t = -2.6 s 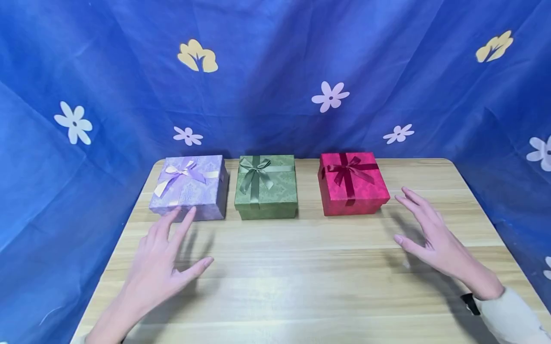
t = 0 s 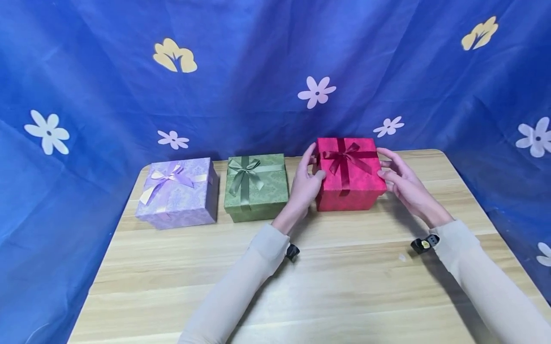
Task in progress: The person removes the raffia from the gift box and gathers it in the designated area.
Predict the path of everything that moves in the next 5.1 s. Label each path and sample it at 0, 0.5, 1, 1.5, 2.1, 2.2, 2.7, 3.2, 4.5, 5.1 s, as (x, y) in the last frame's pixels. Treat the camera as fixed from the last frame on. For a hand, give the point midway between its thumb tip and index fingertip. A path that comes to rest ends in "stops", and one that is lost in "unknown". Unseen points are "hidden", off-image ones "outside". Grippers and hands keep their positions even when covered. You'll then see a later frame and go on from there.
red gift box lid: (351, 165) (361, 164) (368, 177) (382, 208) (362, 235) (360, 237) (354, 239) stops
light blue raffia bunch: hidden (344, 177) (344, 177) (344, 177) (344, 177) (344, 177) (344, 177) (344, 177) (344, 177) (333, 174)
left hand: (305, 157) (317, 172) (319, 182) (321, 200) (316, 233) (315, 237) (313, 243) (313, 242) (312, 185) (315, 178)
right hand: (365, 159) (379, 168) (388, 185) (397, 205) (384, 231) (381, 233) (371, 238) (367, 237) (329, 165) (317, 173)

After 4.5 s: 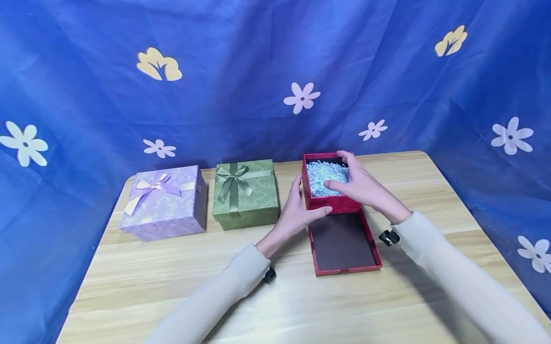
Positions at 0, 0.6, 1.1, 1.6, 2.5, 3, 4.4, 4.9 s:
light blue raffia bunch: (328, 179) (321, 177) (320, 177) (323, 179) (331, 170) (348, 159) (391, 156) (379, 157)
left hand: (300, 188) (303, 181) (304, 179) (303, 179) (302, 179) (304, 176) stops
right hand: (316, 168) (306, 176) (298, 179) (301, 179) (313, 161) (333, 149) (382, 145) (384, 150)

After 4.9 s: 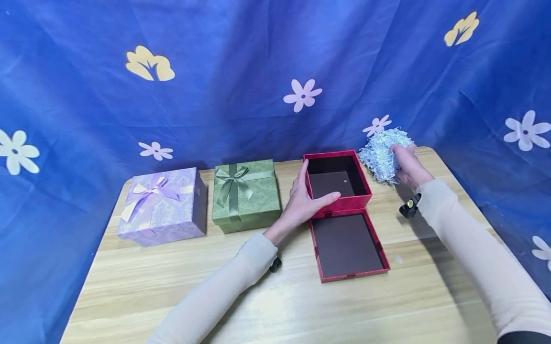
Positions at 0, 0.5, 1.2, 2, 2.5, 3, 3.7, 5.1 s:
left hand: (308, 175) (308, 175) (305, 171) (301, 164) (292, 164) (274, 163) (232, 167) (201, 181)
right hand: (389, 147) (387, 144) (395, 138) (386, 146) (366, 155) (347, 158) (307, 164) (254, 176)

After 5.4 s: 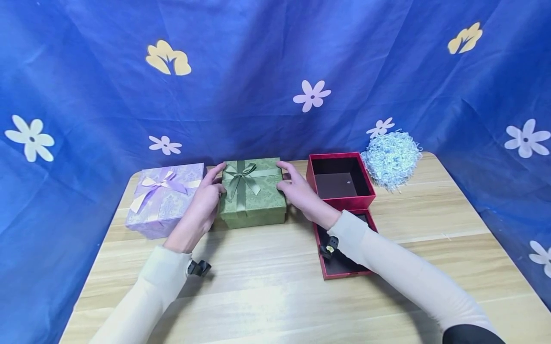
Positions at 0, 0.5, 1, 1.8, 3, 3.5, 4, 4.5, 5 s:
green gift box lid: (252, 186) (252, 183) (252, 174) (252, 180) (255, 219) (257, 238) (258, 250) stops
left hand: (209, 176) (207, 170) (204, 168) (202, 182) (201, 211) (202, 244) (206, 260) (210, 264) (213, 258)
right hand: (262, 173) (263, 169) (271, 165) (274, 176) (282, 208) (280, 233) (276, 248) (272, 252) (270, 246)

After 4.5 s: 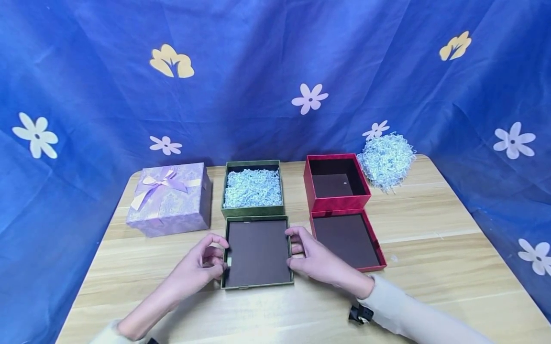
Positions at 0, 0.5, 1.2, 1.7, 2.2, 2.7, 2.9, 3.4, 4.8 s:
light blue raffia bunch: (253, 188) (253, 188) (253, 188) (253, 188) (253, 188) (253, 188) (238, 181) (236, 181) (233, 180)
left hand: (210, 261) (213, 256) (212, 250) (212, 227) (215, 204) (219, 193) (220, 192) (219, 190) (223, 184)
right hand: (271, 249) (269, 244) (268, 238) (266, 208) (244, 185) (228, 180) (225, 178) (228, 181) (221, 186)

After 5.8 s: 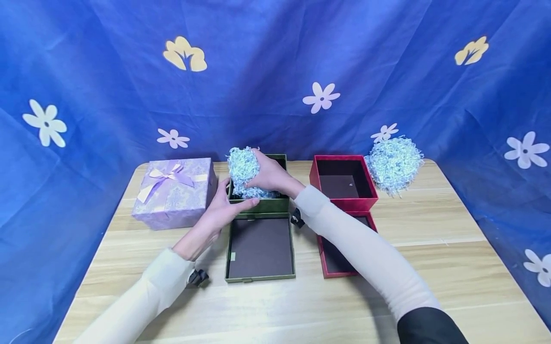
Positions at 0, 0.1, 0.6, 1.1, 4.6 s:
light blue raffia bunch: (246, 172) (247, 170) (260, 161) (272, 151) (417, 200)
left hand: (229, 187) (229, 187) (227, 181) (230, 177) (233, 176)
right hand: (232, 166) (233, 164) (245, 147) (259, 135) (420, 190)

